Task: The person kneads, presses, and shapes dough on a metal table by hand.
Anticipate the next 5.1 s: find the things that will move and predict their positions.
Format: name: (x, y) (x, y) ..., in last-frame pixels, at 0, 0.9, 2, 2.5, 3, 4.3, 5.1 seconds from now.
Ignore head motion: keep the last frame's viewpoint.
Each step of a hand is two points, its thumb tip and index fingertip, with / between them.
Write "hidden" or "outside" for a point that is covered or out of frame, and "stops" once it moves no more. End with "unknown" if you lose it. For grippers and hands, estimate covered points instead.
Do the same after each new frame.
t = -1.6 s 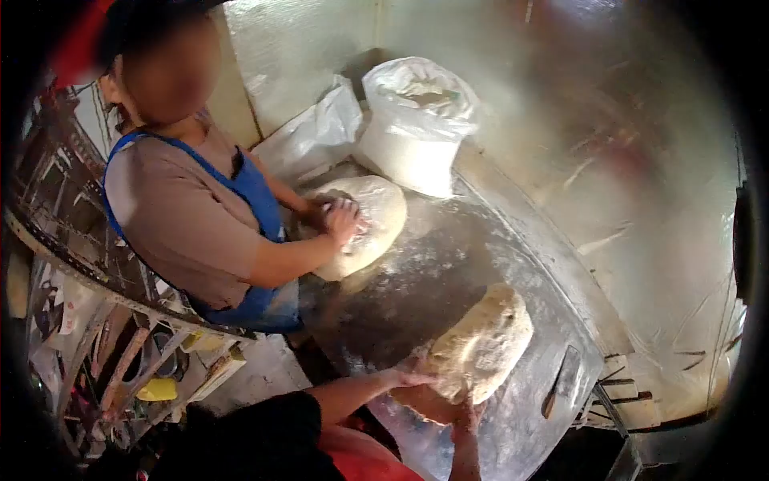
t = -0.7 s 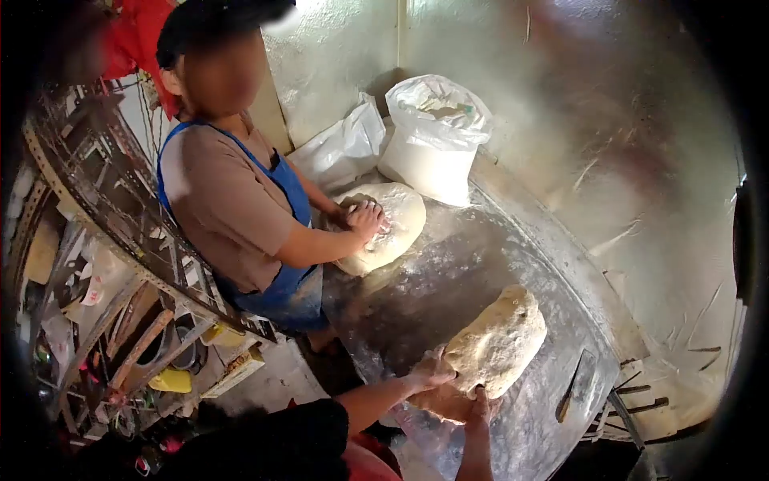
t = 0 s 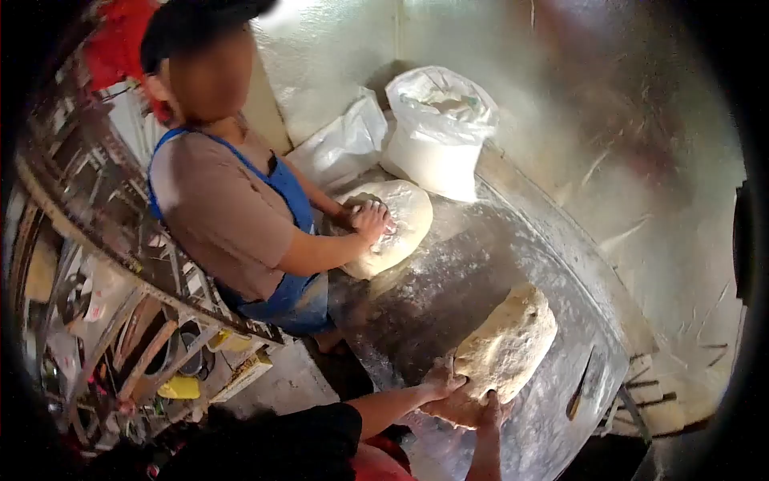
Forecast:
large rough dough slab: (500, 352) (501, 346) (507, 348) (504, 348) (513, 345) (531, 325) (514, 342)
left hand: (465, 378)/(452, 345) (514, 361)/(532, 342) (486, 394)/(501, 378) (473, 393)/(488, 375) (510, 324)/(499, 299) (542, 342)/(546, 328) (503, 386)/(511, 371)
right hand: (494, 389)/(508, 385) (537, 325)/(558, 315) (510, 364)/(516, 352) (488, 373)/(505, 357) (523, 359)/(544, 352) (533, 330)/(542, 317) (517, 361)/(526, 349)

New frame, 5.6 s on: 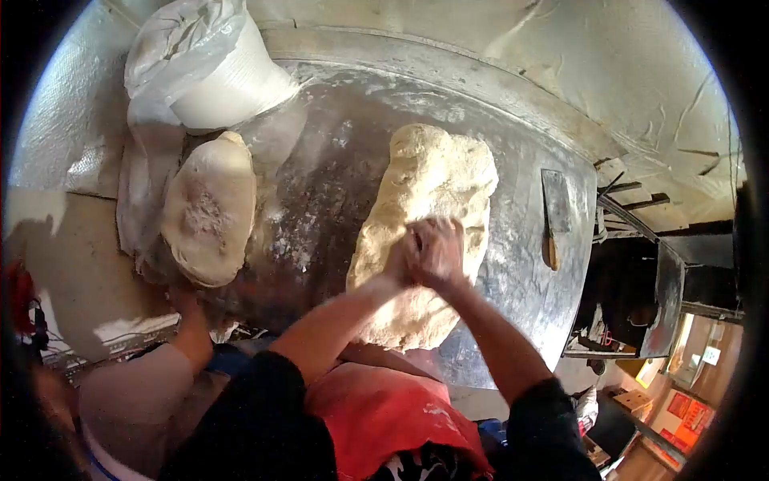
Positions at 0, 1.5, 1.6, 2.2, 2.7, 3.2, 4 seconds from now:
large rough dough slab: (423, 224) (416, 231) (414, 229) (420, 233) (423, 219) (425, 215) (429, 192)
left hand: (435, 261)/(433, 243) (432, 300)/(427, 281) (423, 310)/(417, 292) (446, 287)/(439, 270) (460, 232)/(458, 219) (456, 204)/(457, 200) (461, 222)/(460, 209)
right hand: (411, 239)/(412, 226) (417, 276)/(418, 265) (409, 284)/(410, 280) (421, 271)/(420, 253) (447, 177)/(453, 185) (436, 151)/(445, 158) (446, 192)/(451, 182)

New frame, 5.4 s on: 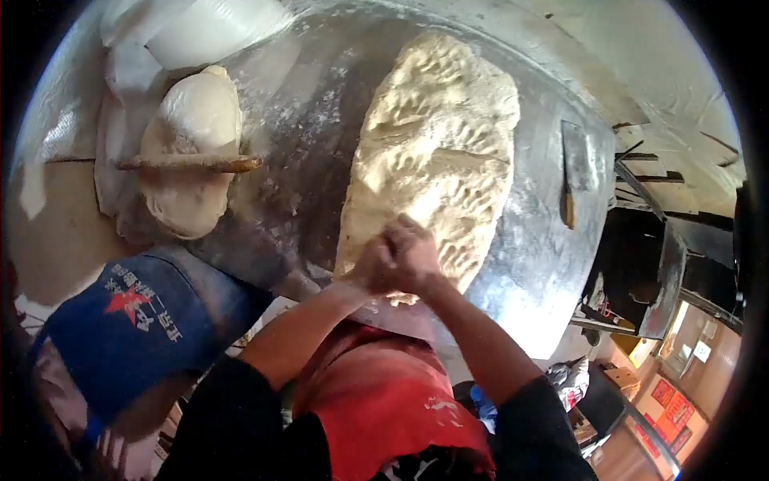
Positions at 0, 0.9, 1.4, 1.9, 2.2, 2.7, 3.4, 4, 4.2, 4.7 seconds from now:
large rough dough slab: (430, 168) (440, 155) (440, 149) (444, 137) (447, 129) (439, 147) (433, 148) (434, 137) (432, 143) (428, 162)
left hand: (417, 271)/(410, 252) (421, 200)/(416, 173) (486, 175)/(489, 161) (469, 123)/(464, 103) (499, 155)/(500, 141) (470, 224)/(466, 210) (451, 221)/(454, 206) (416, 179)/(412, 163) (408, 193)/(404, 169) (403, 255)/(401, 244)
right hand: (382, 246)/(386, 237) (405, 165)/(408, 156) (479, 119)/(478, 125) (457, 78)/(461, 76) (494, 120)/(495, 111) (473, 180)/(474, 179) (422, 179)/(430, 184) (390, 152)/(396, 148) (391, 168)/(395, 163) (388, 248)/(388, 228)

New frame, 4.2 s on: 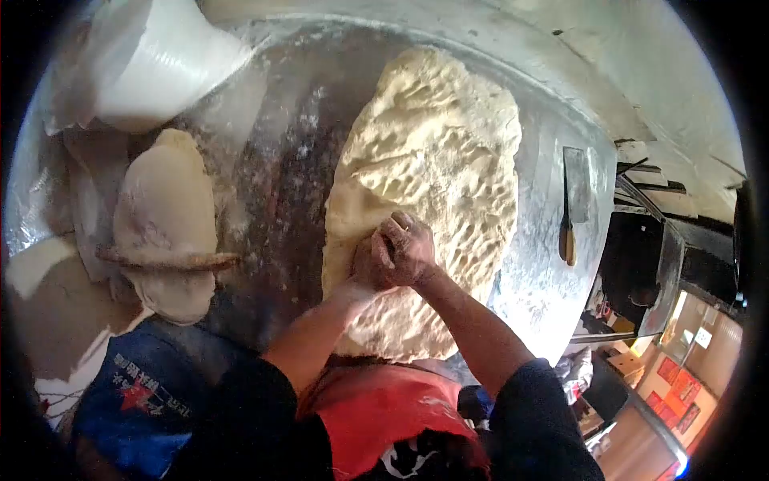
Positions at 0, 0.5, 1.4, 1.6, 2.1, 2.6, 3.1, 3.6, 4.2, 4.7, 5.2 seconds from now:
large rough dough slab: (423, 202) (419, 209) (423, 228) (420, 224) (419, 216) (437, 176) (435, 189) (433, 192) (442, 163) (436, 221) (442, 255)
left hand: (401, 255)/(394, 228) (400, 310)/(397, 297) (373, 290)/(366, 287) (375, 281)/(368, 274) (364, 219)/(347, 206) (460, 162)/(461, 116) (467, 231)/(475, 184) (414, 160)/(399, 110) (443, 58)/(427, 35) (421, 132)/(437, 79) (461, 126)/(453, 93)
right hand: (380, 245)/(384, 239) (384, 303)/(382, 283) (452, 292)/(457, 280) (448, 289)/(454, 262) (475, 228)/(494, 199) (442, 133)/(449, 99) (446, 214)/(452, 178) (483, 197)/(510, 166) (464, 88)/(490, 62) (490, 165)/(503, 135) (519, 213)/(530, 198)

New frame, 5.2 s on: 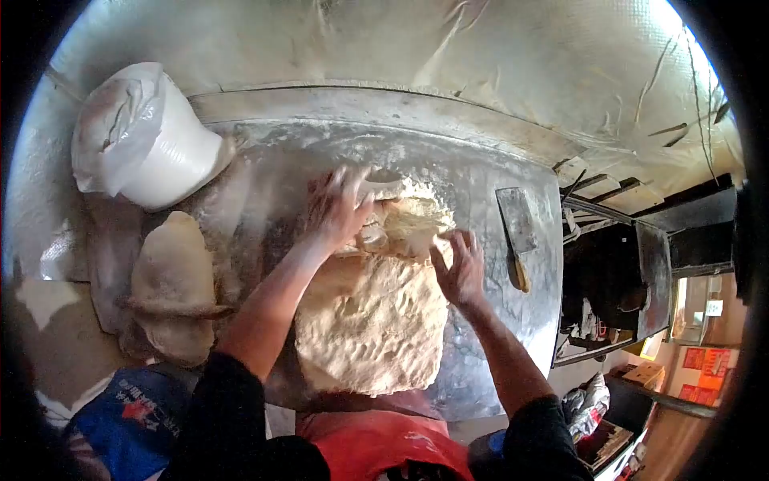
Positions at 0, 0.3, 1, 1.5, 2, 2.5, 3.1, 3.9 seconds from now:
large rough dough slab: (375, 291) (378, 274) (397, 292) (394, 284) (389, 286) (368, 268) (373, 267) (374, 272)
left hand: (371, 195)/(363, 172) (387, 219)/(381, 199) (389, 215)/(388, 185) (390, 226)/(394, 201) (403, 257)/(403, 220) (362, 233)/(355, 201) (413, 253)/(409, 217) (370, 176)/(358, 175)
right hand: (435, 249)/(443, 236) (420, 179)/(427, 177) (418, 234)/(423, 215) (391, 227)/(409, 195) (390, 239)/(407, 204) (340, 223)/(333, 192) (379, 242)/(380, 206) (406, 220)/(387, 188)

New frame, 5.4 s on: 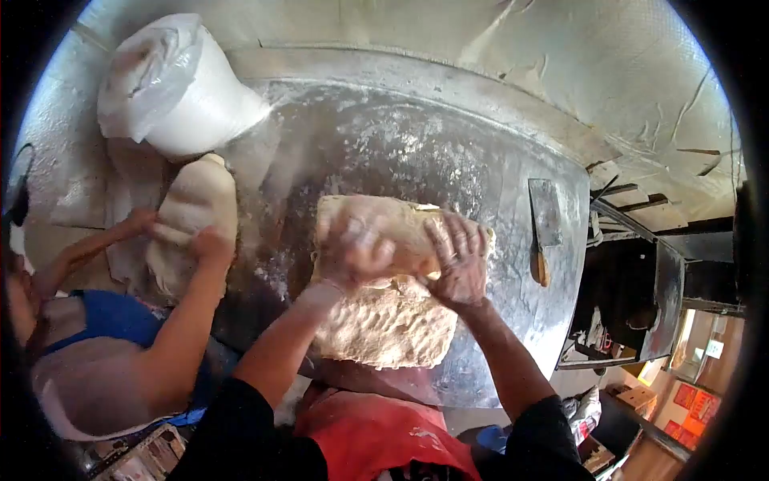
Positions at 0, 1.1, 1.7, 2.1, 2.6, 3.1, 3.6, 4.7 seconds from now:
large rough dough slab: (394, 279) (389, 267) (390, 264) (392, 275) (386, 335) (386, 343) (386, 349) (396, 345)
left hand: (386, 250)/(377, 215) (382, 244)/(369, 207) (388, 164)/(381, 149) (387, 216)/(387, 207) (360, 382)/(356, 367) (363, 325)/(361, 296) (369, 383)/(366, 362) (359, 353)/(356, 322)
right hand: (416, 270)/(430, 221) (405, 260)/(426, 224) (431, 177)/(437, 172) (404, 213)/(412, 208) (388, 385)/(394, 373) (412, 324)/(428, 296) (394, 387)/(424, 360) (421, 338)/(433, 308)

